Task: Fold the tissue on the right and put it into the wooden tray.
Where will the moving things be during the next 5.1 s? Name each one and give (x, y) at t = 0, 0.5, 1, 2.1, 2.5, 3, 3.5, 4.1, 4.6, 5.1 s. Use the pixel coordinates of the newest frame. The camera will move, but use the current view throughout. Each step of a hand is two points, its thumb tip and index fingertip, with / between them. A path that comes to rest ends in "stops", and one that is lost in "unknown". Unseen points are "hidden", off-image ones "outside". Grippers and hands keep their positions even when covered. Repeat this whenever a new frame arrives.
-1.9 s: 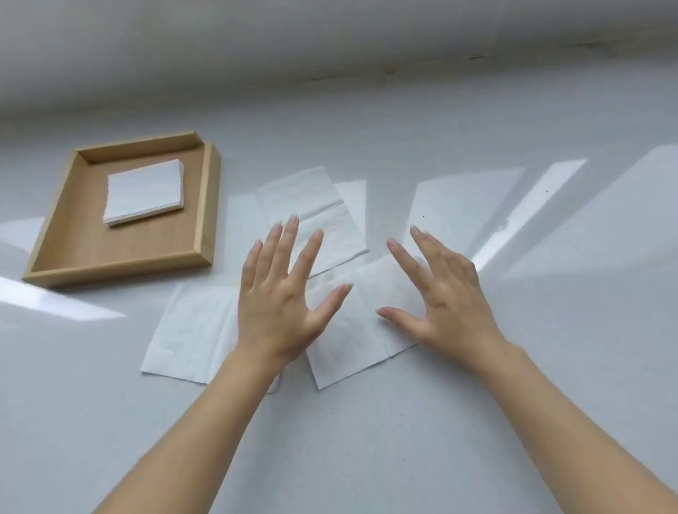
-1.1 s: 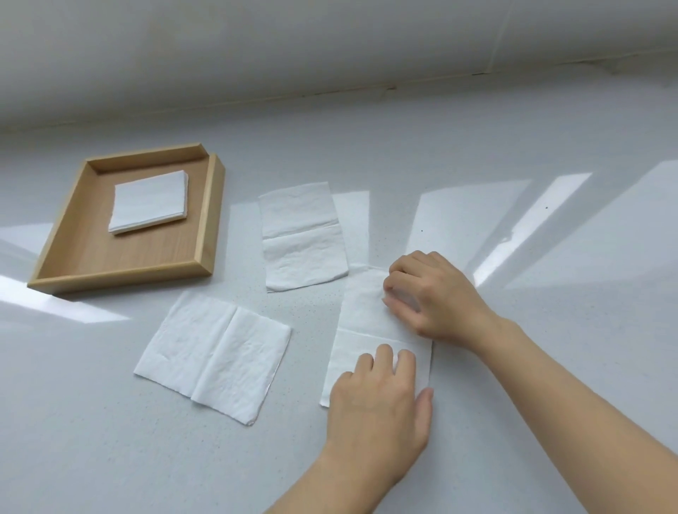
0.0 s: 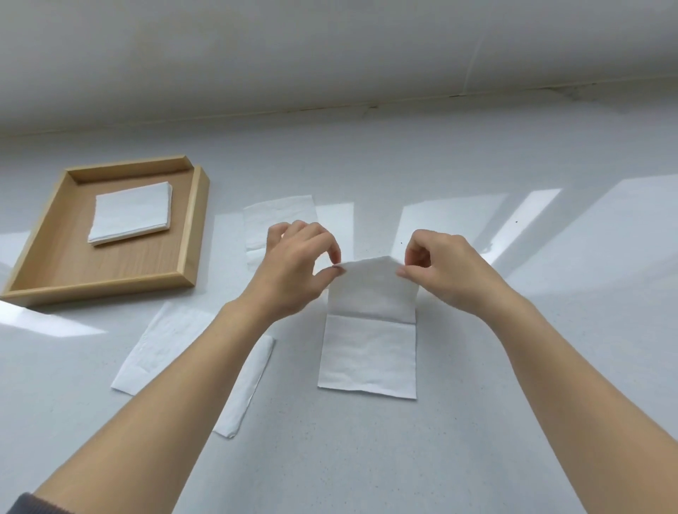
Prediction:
white paper tissue: (371, 323) (363, 352) (357, 363) (361, 361) (361, 358) (317, 324) (171, 254) (86, 174) (125, 207) (127, 212)
left hand: (343, 266)/(334, 260) (325, 319)/(329, 315) (311, 379)/(320, 380) (328, 328)/(312, 333) (325, 331)/(309, 334) (271, 317)/(271, 327) (124, 253)/(122, 261) (54, 175)/(62, 187) (93, 201)/(93, 212) (97, 209)/(93, 219)
right hand: (399, 265)/(408, 266) (399, 326)/(394, 330) (404, 380)/(399, 383) (383, 355)/(392, 331) (382, 341)/(381, 345) (342, 302)/(336, 302) (219, 257)/(214, 254) (123, 171)/(121, 173) (151, 199)/(155, 204) (160, 203)/(161, 207)

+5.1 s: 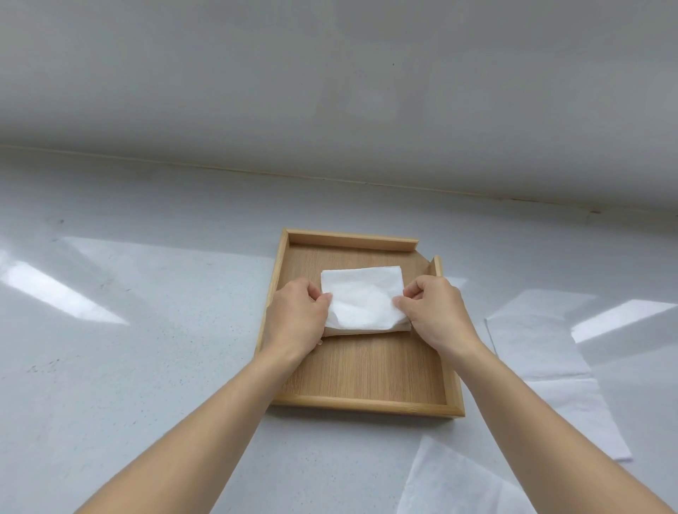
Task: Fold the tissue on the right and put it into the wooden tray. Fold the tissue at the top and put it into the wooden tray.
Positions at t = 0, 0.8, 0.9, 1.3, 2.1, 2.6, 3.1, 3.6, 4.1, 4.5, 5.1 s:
white paper tissue: (362, 299) (384, 303) stops
white paper tissue: (556, 378) (556, 378) (556, 378) (556, 378) (573, 394) (641, 433) (627, 429) (672, 410) (660, 431) (658, 437) (652, 434)
left hand: (327, 288)/(323, 300) (423, 315)/(392, 252) (446, 325)/(414, 257) (554, 358)/(521, 284) (609, 435)/(572, 373) outside/(633, 399) (578, 346)/(571, 350) (627, 354)/(634, 340) (628, 440)/(629, 440) (624, 397)/(599, 397) (611, 389)/(590, 390)
right hand: (398, 294)/(400, 301) (426, 313)/(458, 247) (444, 321)/(482, 251) (591, 358)/(645, 289) (668, 380)/outside (630, 367)/(631, 345) (631, 357)/(645, 362) outside outside outside outside

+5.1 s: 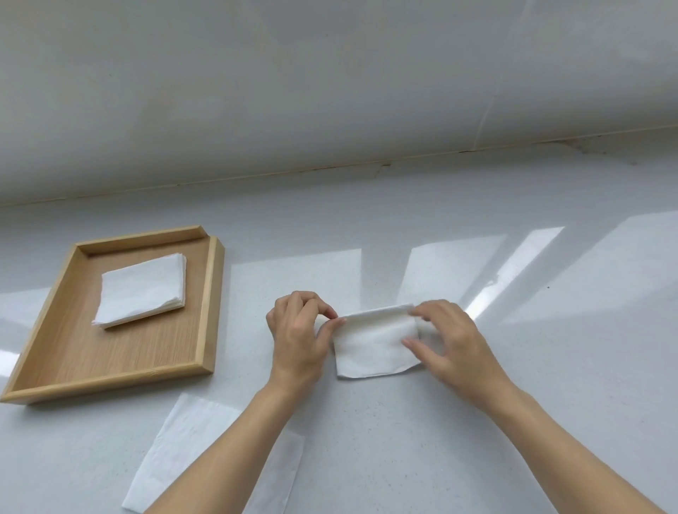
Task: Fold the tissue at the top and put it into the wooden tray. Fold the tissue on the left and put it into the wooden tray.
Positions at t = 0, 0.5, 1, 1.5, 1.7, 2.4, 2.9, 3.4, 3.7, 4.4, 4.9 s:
white paper tissue: (377, 342) (356, 351) (248, 340) (127, 294) (125, 277) (141, 287) stops
white paper tissue: (212, 450) (212, 450) (212, 450) (212, 450) (212, 450) (212, 450) (212, 450) (212, 450) (212, 450) (236, 456) (301, 434)
left hand: (343, 314)/(333, 319) (311, 325)/(303, 325) (205, 341)/(219, 345) (87, 292)/(88, 306) (87, 274)/(88, 290) (107, 283)/(105, 299) (92, 289)/(84, 285) (95, 363)/(72, 308) (129, 418)/(111, 360) (210, 471)/(201, 466) (296, 452)/(300, 412)
right hand: (400, 337)/(406, 314) (380, 340)/(374, 331) (261, 329)/(268, 318) (150, 269)/(157, 280) (148, 255)/(154, 265) (164, 265)/(169, 273) (157, 260)/(175, 259) (109, 357)/(131, 286) (157, 416)/(182, 340) (262, 491)/(274, 473) (300, 498)/(309, 483)

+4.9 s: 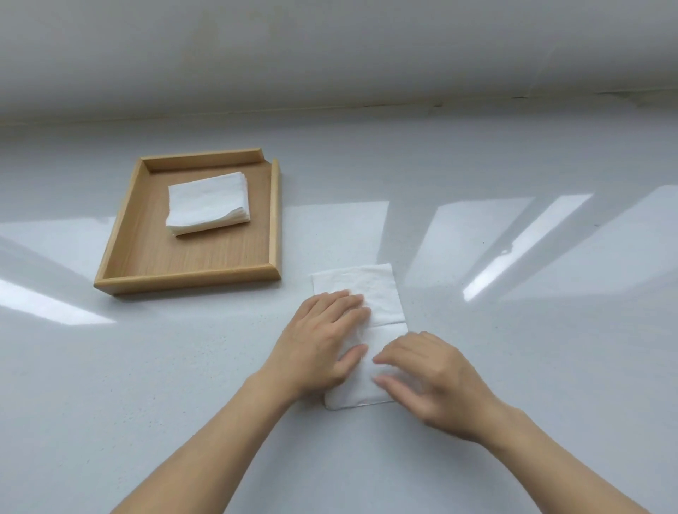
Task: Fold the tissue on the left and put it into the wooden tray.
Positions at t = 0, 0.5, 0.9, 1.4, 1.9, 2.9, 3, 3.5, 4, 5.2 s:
white paper tissue: (366, 333) (364, 334) (363, 313) (367, 318) (369, 334) (367, 336) (368, 335) (370, 342) (358, 329) (226, 211)
left hand: (363, 345)/(363, 317) (336, 264)/(321, 250) (333, 246)/(325, 250) (328, 274)/(330, 276) (341, 353)/(344, 352) (331, 297)/(327, 303) (331, 302)/(327, 307) (330, 310)/(330, 309) (315, 300)/(312, 299) (159, 196)/(161, 204)
right hand: (376, 373)/(379, 366) (380, 266)/(383, 253) (379, 249)/(387, 253) (395, 275)/(384, 269) (406, 344)/(404, 347) (395, 363)/(398, 357) (393, 359)/(395, 350) (388, 313)/(390, 293) (391, 298)/(390, 304) (230, 185)/(228, 189)

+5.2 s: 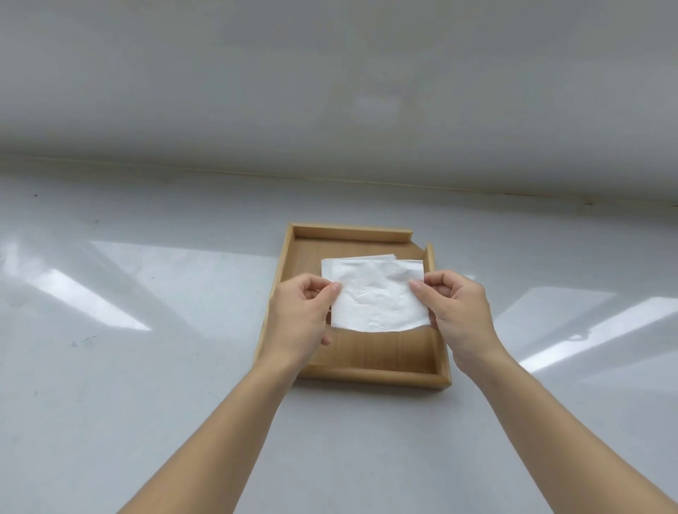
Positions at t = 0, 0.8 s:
white paper tissue: (379, 296) (359, 282)
left hand: (337, 282)/(338, 291) (326, 269)/(325, 282)
right hand: (410, 280)/(412, 287) (386, 264)/(392, 273)

